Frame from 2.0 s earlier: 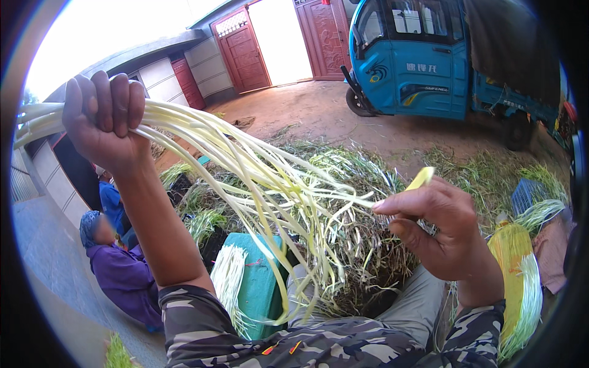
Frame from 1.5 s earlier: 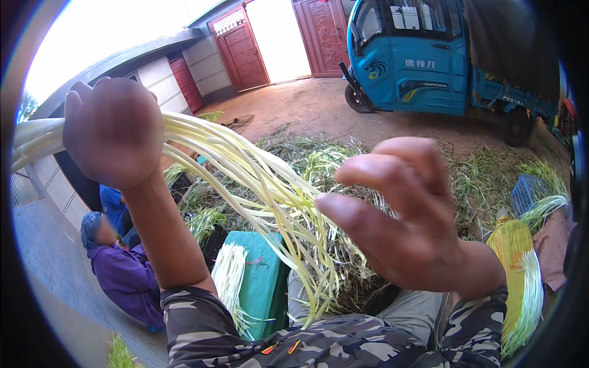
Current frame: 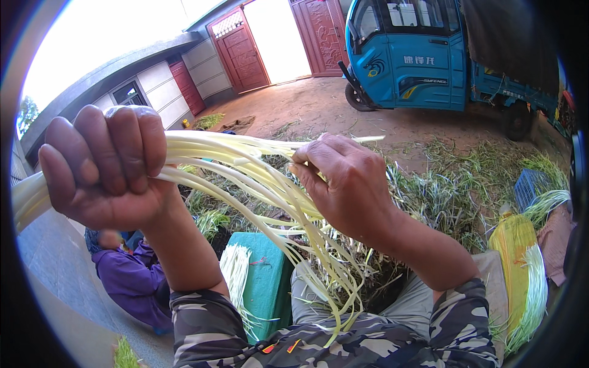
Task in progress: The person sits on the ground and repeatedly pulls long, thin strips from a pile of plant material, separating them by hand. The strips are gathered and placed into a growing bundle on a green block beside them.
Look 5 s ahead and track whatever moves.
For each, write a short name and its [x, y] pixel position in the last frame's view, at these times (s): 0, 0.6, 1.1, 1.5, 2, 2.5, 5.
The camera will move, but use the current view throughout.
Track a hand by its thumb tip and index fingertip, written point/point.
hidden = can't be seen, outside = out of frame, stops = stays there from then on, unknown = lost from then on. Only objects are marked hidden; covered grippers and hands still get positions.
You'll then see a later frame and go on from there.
bunch of peeled pale yellow stalks: [230, 161] [232, 167] [202, 151] [178, 145] [169, 140] [173, 131] hidden
left hand: [43, 154]/[84, 181] [66, 129]/[99, 163] [73, 107]/[89, 139] [59, 107]/[70, 135] [49, 104]/[59, 134] [48, 102]/[56, 122] unknown
right hand: [299, 168]/[303, 159] [311, 173]/[301, 172] [403, 121]/[388, 115] [375, 167]/[368, 155] [351, 198]/[348, 181] [349, 207]/[347, 192] [352, 203]/[341, 205]

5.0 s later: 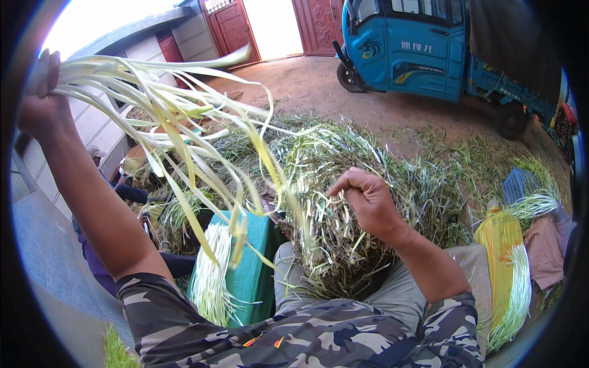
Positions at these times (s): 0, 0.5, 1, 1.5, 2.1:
right hand: [342, 186]/[329, 188] [337, 189]/[333, 180] [361, 187]/[359, 171] [305, 190]/[295, 162] [308, 146]/[294, 132]

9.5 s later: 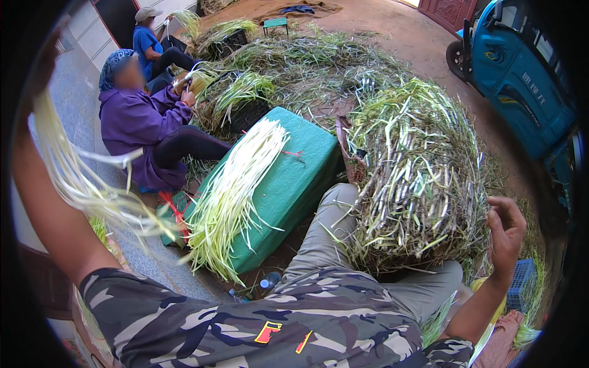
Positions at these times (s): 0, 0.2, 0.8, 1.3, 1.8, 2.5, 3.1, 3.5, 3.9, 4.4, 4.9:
bunch of peeled pale yellow stalks: [66, 170] [151, 164] [254, 159] [259, 156] [257, 163] [246, 167] [253, 167] [249, 169] stops
left hand: [82, 52]/[82, 38] [181, 104]/[178, 101] [260, 133]/[252, 133] [257, 128]/[247, 135] [262, 137]/[247, 135] [234, 142]/[228, 147] [259, 156]/[239, 150] [262, 162]/[238, 150] [258, 147]/[242, 140] [365, 140]/[364, 142] [383, 139]/[380, 142]
right hand: [489, 211]/[490, 201] [483, 217]/[483, 210] [454, 222]/[456, 213] [449, 236]/[449, 220] [454, 245]/[455, 232] [449, 242]/[451, 231] [446, 245]/[449, 234] [449, 254]/[450, 237] [452, 263]/[458, 243] [462, 253]/[467, 237] [458, 252]/[460, 237]

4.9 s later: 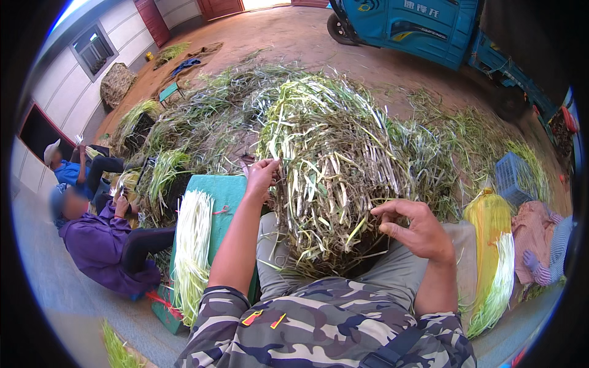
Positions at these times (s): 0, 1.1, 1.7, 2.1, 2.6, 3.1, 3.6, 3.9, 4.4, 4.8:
single long leafy stalk: hidden [268, 164] [304, 153] outside outside [354, 133] [344, 205] [351, 203] [348, 215] [325, 228]
left hand: [277, 159]/[276, 163] [259, 139]/[259, 144] [307, 167]/[307, 158] [313, 177]/[309, 167] [293, 211]/[299, 204] [261, 143]/[281, 138] [289, 185]/[289, 177] [276, 173]/[274, 172] [302, 247]/[305, 216] [288, 210]/[288, 205]
right hand: [382, 229]/[376, 213] [267, 186]/[273, 167] [296, 128]/[286, 138] outside outside [372, 185]/[364, 188] [364, 241]/[357, 241] [373, 245]/[366, 247] [372, 255]/[364, 256] [361, 266]/[356, 263]

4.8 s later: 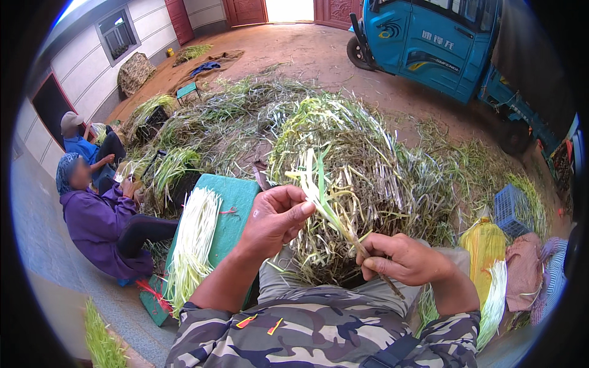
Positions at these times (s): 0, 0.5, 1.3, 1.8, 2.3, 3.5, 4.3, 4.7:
single long leafy stalk: [339, 225] [325, 228] [316, 226] [316, 230] [306, 222] [286, 172] [196, 188] [216, 189]
outer stalk sheath with green leaf: hidden hidden hidden hidden [360, 209] [422, 206] [475, 150] [462, 146]
left hand: [309, 205]/[308, 202] [311, 215]/[305, 206] [324, 231]/[316, 222] [320, 239]/[315, 223] [293, 215]/[283, 197] [144, 146]/[147, 132] [132, 150]/[135, 138] [152, 144]/[158, 131]
right hand: [367, 264]/[362, 262] [355, 267]/[351, 264] [327, 232]/[315, 226] [326, 228]/[321, 222] [335, 222]/[338, 218] [431, 204]/[444, 200] [493, 137]/[493, 137] [472, 133]/[476, 142]

